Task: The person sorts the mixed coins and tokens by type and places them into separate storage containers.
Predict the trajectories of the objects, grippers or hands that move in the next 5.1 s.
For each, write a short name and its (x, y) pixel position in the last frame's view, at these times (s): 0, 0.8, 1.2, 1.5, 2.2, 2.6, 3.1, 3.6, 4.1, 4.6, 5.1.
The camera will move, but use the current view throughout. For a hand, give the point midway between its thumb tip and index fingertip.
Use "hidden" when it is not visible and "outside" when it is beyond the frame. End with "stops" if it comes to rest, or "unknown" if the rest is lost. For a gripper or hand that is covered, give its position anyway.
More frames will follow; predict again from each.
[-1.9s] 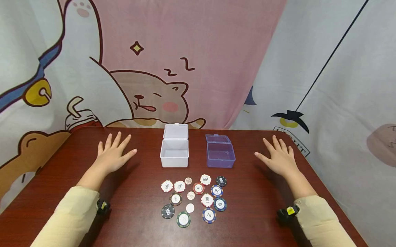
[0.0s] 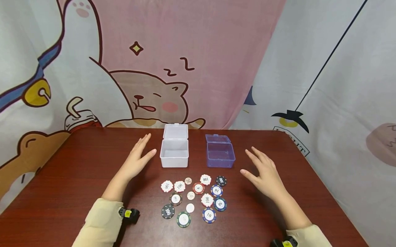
black poker chip: (222, 181) (222, 181) (222, 181) (222, 181) (222, 181) (221, 181) (223, 182) (224, 180) (216, 176) (208, 170) (200, 162)
left hand: (157, 142) (163, 144) (164, 145) (164, 146) stops
right hand: (248, 161) (235, 176) (231, 179) (229, 181) (225, 182) (225, 183) (226, 184) (227, 181) (219, 178) (211, 171) (203, 164)

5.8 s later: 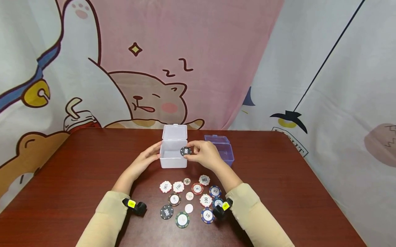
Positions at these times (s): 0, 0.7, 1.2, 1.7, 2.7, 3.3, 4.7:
black poker chip: (186, 151) (180, 148) (180, 149) (179, 157) stops
right hand: (189, 153) (183, 148) (183, 150) (183, 151) (180, 167) (180, 179) (180, 189)

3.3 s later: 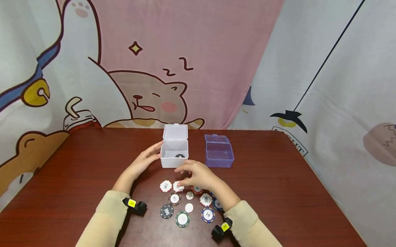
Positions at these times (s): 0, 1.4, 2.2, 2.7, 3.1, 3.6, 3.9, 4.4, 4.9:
white poker chip with red marks: (178, 187) (178, 186) (178, 181) (179, 175) (181, 165) (182, 152) (182, 148) stops
right hand: (180, 179) (181, 188) (181, 182) (182, 177) (184, 167) (185, 153) (185, 150) stops

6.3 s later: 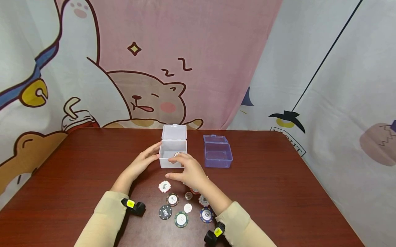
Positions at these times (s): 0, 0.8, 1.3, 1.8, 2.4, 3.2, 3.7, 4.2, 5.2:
white poker chip with red marks: (165, 187) (165, 187) (164, 187) (164, 187) (165, 186) (171, 172) (177, 159) (178, 151) (178, 150)
right hand: (171, 169) (166, 185) (166, 187) (165, 189) (167, 187) (174, 173) (179, 160) (180, 151) (180, 150)

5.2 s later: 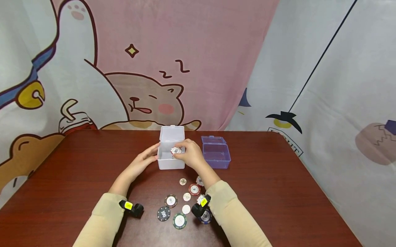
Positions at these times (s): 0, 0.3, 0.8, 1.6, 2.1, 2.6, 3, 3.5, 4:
right hand: (178, 151) (179, 151) (178, 151) (175, 171) (172, 185) (172, 199) (172, 203) stops

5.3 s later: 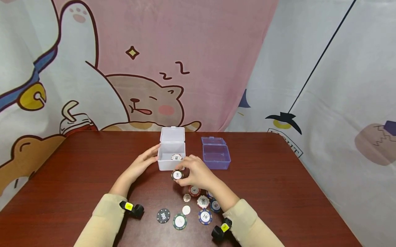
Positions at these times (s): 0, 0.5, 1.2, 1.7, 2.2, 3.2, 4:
brown poker chip with white center: (178, 175) (177, 161) (176, 149) (176, 150) (173, 157) stops
right hand: (180, 177) (180, 163) (179, 151) (178, 151) (177, 150) (182, 155) (187, 172)

